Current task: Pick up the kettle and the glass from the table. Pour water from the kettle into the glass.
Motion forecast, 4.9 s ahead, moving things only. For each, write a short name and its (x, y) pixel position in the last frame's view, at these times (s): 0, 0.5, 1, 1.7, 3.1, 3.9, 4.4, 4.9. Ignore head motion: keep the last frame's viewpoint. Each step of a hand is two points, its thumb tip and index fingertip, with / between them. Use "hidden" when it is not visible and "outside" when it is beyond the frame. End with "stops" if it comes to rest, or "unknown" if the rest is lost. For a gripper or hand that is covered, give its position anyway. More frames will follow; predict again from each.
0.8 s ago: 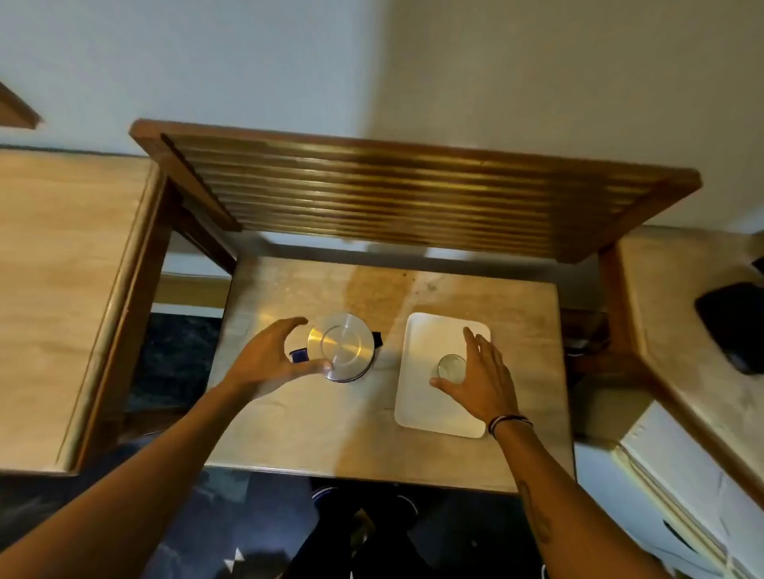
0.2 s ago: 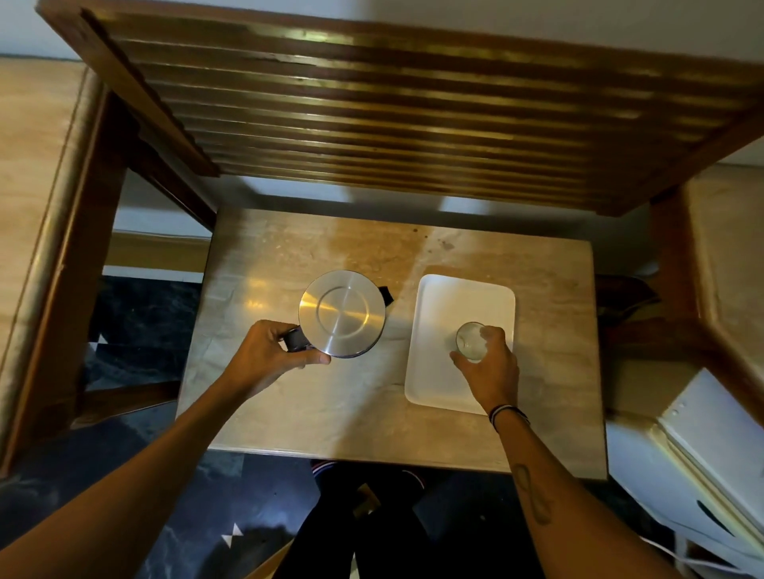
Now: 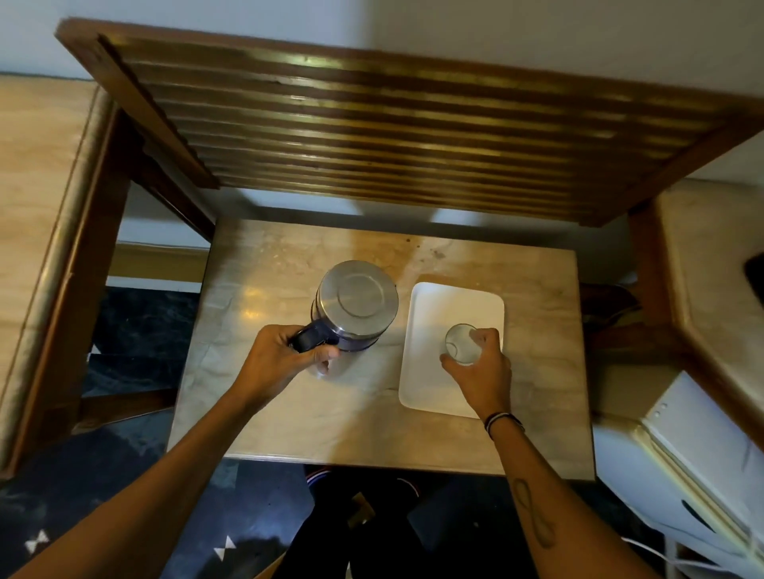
steel kettle with blue handle: (355, 308) (231, 94) hidden hidden hidden hidden hidden hidden
clear drinking glass: (462, 345) (614, 228) hidden hidden hidden hidden hidden hidden
right hand: (440, 358)/(473, 338) (538, 245)/(626, 157) unknown

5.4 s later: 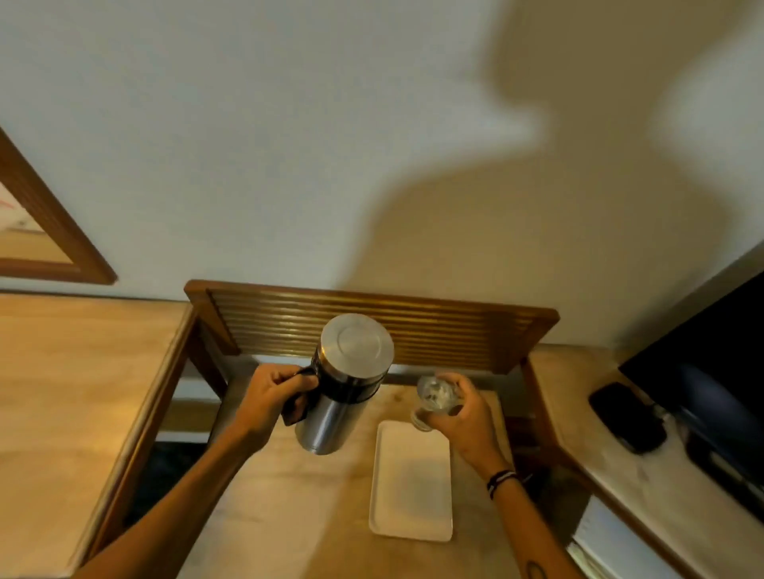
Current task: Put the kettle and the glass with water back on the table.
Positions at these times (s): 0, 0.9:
steel kettle with blue handle: (344, 382) (323, 436)
clear drinking glass: (434, 400) (415, 462)
left hand: (314, 377)/(300, 404) (305, 468)/(315, 479)
right hand: (416, 417)/(433, 378) (403, 482)/(419, 450)

